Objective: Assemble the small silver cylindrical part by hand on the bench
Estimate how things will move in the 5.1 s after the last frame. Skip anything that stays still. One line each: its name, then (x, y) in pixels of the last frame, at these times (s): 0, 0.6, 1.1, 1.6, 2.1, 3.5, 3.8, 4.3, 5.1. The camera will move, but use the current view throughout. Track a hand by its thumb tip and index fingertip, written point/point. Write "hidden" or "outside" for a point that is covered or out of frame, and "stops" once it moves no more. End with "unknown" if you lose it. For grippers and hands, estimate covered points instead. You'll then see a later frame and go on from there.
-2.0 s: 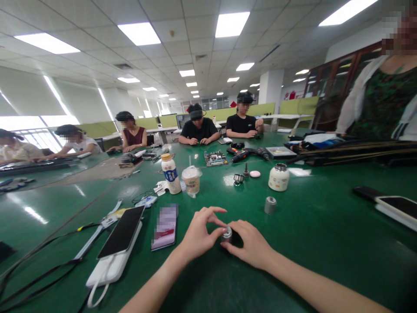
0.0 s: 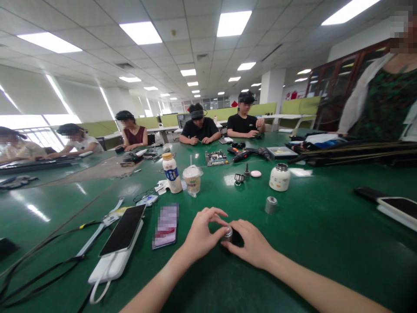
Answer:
left hand: (228, 229)/(227, 217) (228, 228)/(228, 216) (213, 222)/(213, 214) (228, 229)/(227, 216) (225, 230)/(229, 215) (224, 221)/(219, 211) (226, 229)/(226, 217) (227, 229)/(228, 217) (220, 220)/(216, 210)

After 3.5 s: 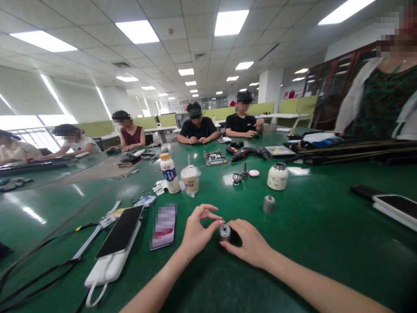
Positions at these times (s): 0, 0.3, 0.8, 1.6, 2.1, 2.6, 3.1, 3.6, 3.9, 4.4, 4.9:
left hand: (222, 221)/(217, 211) (224, 229)/(224, 217) (225, 229)/(226, 217) (219, 220)/(214, 210) (226, 229)/(228, 216) (217, 217)/(215, 209) (222, 222)/(221, 212) (223, 230)/(226, 210) (222, 222)/(221, 211) (212, 224)/(209, 211) (226, 228)/(225, 216)

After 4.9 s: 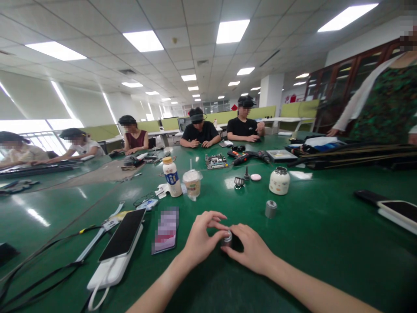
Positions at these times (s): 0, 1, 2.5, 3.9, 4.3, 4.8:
left hand: (227, 233)/(226, 221) (231, 249)/(226, 226) (232, 252)/(230, 237) stops
right hand: (225, 248)/(227, 236) (227, 235)/(225, 237) (237, 219)/(234, 216) (230, 230)/(229, 221) (231, 231)/(229, 223) (228, 235)/(228, 230)

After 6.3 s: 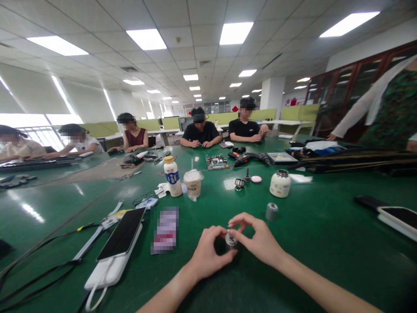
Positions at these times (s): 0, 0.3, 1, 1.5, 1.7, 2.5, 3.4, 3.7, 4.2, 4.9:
right hand: (232, 231)/(230, 225) (231, 237)/(229, 226) (242, 224)/(240, 217) (232, 235)/(229, 228) (233, 233)/(230, 228) (230, 238)/(228, 230) (238, 224)/(237, 215) (234, 236)/(229, 228) (232, 235)/(229, 228) (240, 218)/(240, 211)

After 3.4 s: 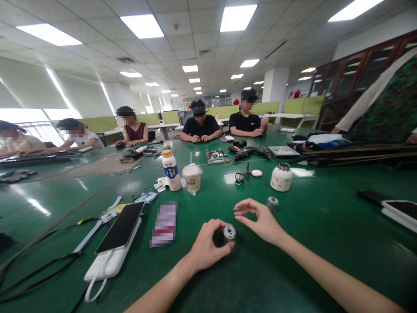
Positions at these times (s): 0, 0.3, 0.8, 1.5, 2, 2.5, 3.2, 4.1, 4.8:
right hand: (237, 218)/(236, 209) (232, 230)/(228, 222) (231, 229)/(228, 221) (240, 212)/(240, 205) (241, 215)/(241, 208) (232, 232)/(227, 226) (233, 224)/(232, 215) (234, 222)/(232, 213) (237, 231)/(223, 228)

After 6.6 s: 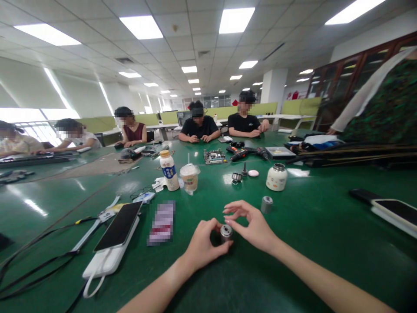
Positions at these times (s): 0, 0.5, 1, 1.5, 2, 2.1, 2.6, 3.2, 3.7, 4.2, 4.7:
right hand: (229, 219)/(226, 207) (237, 218)/(235, 209) (226, 228)/(223, 217) (235, 210)/(236, 216) (229, 220)/(233, 227) (226, 228)/(229, 226) (225, 227)/(225, 224) (236, 213)/(237, 210) (231, 217)/(232, 209) (226, 229)/(221, 223) (228, 228)/(224, 217)

